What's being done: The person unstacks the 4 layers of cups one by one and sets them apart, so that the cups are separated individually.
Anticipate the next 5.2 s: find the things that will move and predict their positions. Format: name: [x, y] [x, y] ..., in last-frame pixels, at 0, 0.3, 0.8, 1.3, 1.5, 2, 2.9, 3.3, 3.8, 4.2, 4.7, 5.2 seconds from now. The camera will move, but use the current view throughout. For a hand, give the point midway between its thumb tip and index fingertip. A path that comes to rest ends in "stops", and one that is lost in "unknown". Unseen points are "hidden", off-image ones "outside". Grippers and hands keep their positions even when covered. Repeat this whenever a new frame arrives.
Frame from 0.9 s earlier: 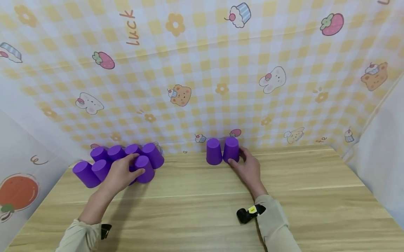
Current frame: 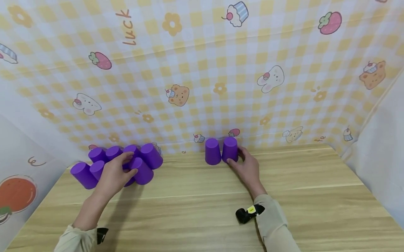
purple plastic cup: [213, 151] [213, 151] [213, 151] [213, 151] [213, 151] [213, 151] [206, 150] [197, 150] [183, 152] [174, 153] [171, 153] [170, 154]
left hand: [131, 163] [130, 157] [163, 154] [193, 151] [199, 148] [207, 141] [203, 141] [194, 141] [179, 144] [169, 145] [166, 146] [164, 146]

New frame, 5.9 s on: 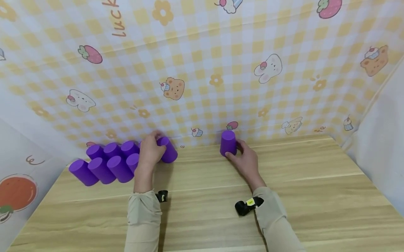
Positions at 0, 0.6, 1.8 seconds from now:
purple plastic cup: [229, 143] [228, 143] [156, 164]
left hand: [158, 140] [151, 127] [143, 128]
right hand: [229, 147] [228, 147] [159, 167]

